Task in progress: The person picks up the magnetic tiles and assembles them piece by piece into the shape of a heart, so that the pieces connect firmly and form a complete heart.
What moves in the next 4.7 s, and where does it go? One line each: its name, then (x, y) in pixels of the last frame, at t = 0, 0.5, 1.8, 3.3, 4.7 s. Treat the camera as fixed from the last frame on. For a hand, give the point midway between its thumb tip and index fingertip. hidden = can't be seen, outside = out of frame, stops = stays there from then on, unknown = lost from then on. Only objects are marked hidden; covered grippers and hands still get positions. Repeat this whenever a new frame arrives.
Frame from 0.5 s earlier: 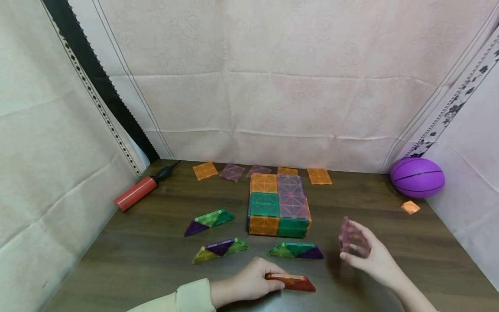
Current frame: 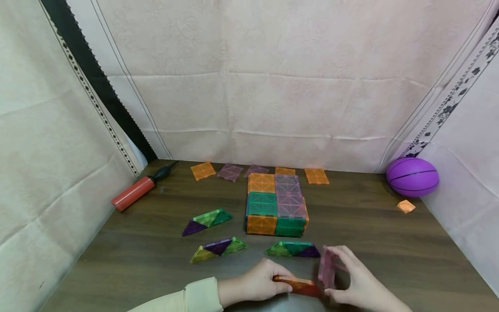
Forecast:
orange square magnetic tile: (317, 176) (317, 176) (317, 176) (317, 176) (318, 191)
left hand: (294, 288) (298, 283) (296, 253) (289, 254) (290, 255)
right hand: (322, 269) (319, 276) (318, 273) (326, 200) (320, 198)

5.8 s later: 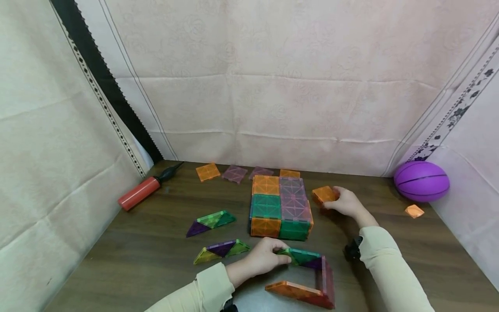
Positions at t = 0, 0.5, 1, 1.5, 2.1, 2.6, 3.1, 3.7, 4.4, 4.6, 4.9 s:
green, teal and purple tile trapezoid: (301, 257) (301, 257) (286, 251) (285, 251) (282, 254) stops
orange square magnetic tile: (324, 195) (324, 215) (307, 262) (306, 270) stops
orange square magnetic tile: (208, 172) (208, 172) (208, 172) (208, 172) (208, 172) (208, 172) (208, 172) (208, 173) (201, 191) stops
left hand: (291, 259) (290, 258) (291, 257) (290, 256) (286, 248) (238, 194) (206, 180) (202, 185) (199, 191) stops
right hand: (327, 194) (323, 220) (305, 265) (305, 272) (316, 273) stops

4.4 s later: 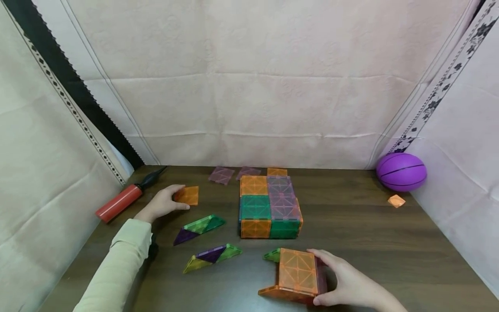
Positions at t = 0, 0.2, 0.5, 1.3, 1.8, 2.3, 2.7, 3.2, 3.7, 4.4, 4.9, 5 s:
orange square magnetic tile: (187, 196) (187, 195) (187, 197) (192, 186) (241, 238) (265, 273) (266, 275) (265, 277) (261, 276) stops
left hand: (185, 196) (188, 196) (185, 197) (192, 186) (240, 236) (267, 269) (269, 273) (270, 273) (267, 273) stops

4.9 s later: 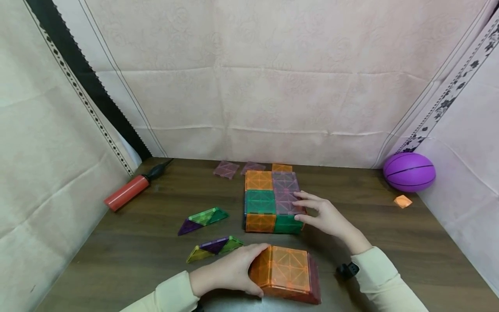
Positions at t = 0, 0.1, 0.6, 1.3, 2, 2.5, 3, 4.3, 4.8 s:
purple square magnetic tile: (314, 277) (314, 277) (314, 277) (314, 277) (315, 276) (319, 264) (319, 265) (321, 250) (319, 235)
orange trapezoid of magnetic tiles: (288, 294) (288, 294) (288, 294) (288, 294) (286, 293) (292, 282) hidden hidden hidden
green, teal and purple tile trapezoid: hidden hidden hidden hidden hidden hidden hidden (294, 246) (293, 232)
orange square magnetic tile: (290, 269) (290, 269) (290, 269) (290, 269) (290, 268) (295, 260) (296, 261) (297, 271) (297, 255)
orange square magnetic tile: (260, 269) (260, 268) (260, 269) (261, 269) (261, 269) (265, 258) (266, 259) (268, 254) (270, 241)
left hand: (267, 267) (267, 267) (267, 267) (264, 267) (265, 268) (268, 257) (270, 257) (272, 247) (269, 236)
right hand: (293, 211) (295, 211) (302, 206) (313, 223) (307, 272) (309, 263) (310, 262) (315, 248) (313, 234)

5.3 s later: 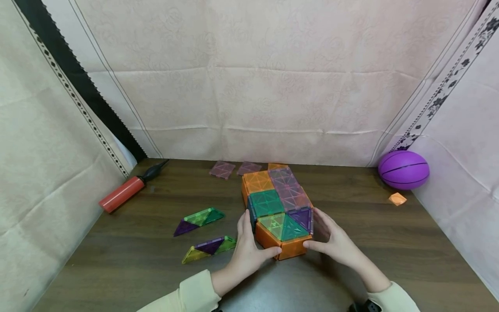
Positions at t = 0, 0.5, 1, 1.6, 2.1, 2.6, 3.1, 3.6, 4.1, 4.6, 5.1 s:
green, teal and purple tile trapezoid: (288, 225) (287, 225) (289, 233) (314, 237) (345, 236) (361, 233) stops
orange square magnetic tile: (294, 249) (295, 248) (296, 258) (319, 262) (352, 259) (368, 257) stops
orange square magnetic tile: (267, 238) (268, 242) (268, 245) (291, 245) (324, 245) (331, 245) (340, 245) stops
multicolored magnetic tile box: (276, 195) (276, 195) (280, 199) (306, 201) (327, 201) (342, 200) stops
orange square magnetic tile: (278, 166) (278, 166) (278, 166) (278, 166) (278, 166) (278, 166) (278, 166) (278, 166) (275, 172) (274, 174) (271, 192)
right hand: (307, 223) (304, 214) (308, 223) (333, 227) (361, 219) (376, 216) unknown

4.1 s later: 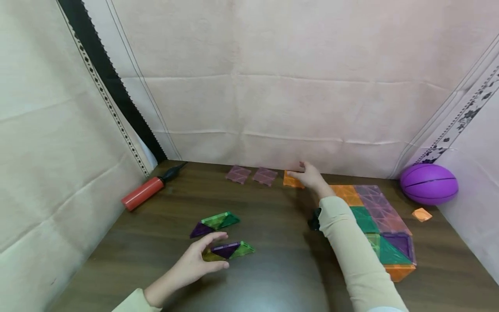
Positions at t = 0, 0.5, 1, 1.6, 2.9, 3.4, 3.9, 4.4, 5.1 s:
yellow, purple and green tile trapezoid: (227, 251) (226, 251) (228, 253) (228, 254) (233, 257) (234, 258) (234, 258) (234, 258) (245, 254)
orange square magnetic tile: (293, 179) (292, 182) (288, 200) (288, 201) (259, 236) (259, 237) (259, 237) (260, 236) (270, 236)
purple, lime and green tile trapezoid: (215, 224) (215, 224) (215, 224) (215, 224) (215, 224) (215, 224) (216, 222) (231, 224) (244, 225)
left hand: (227, 248) (225, 254) (226, 255) (227, 260) (233, 263) (221, 236) (211, 224) (231, 225) (245, 226)
right hand: (293, 166) (287, 187) (286, 202) (285, 197) (253, 236) (253, 236) (253, 236) (254, 235) (263, 235)

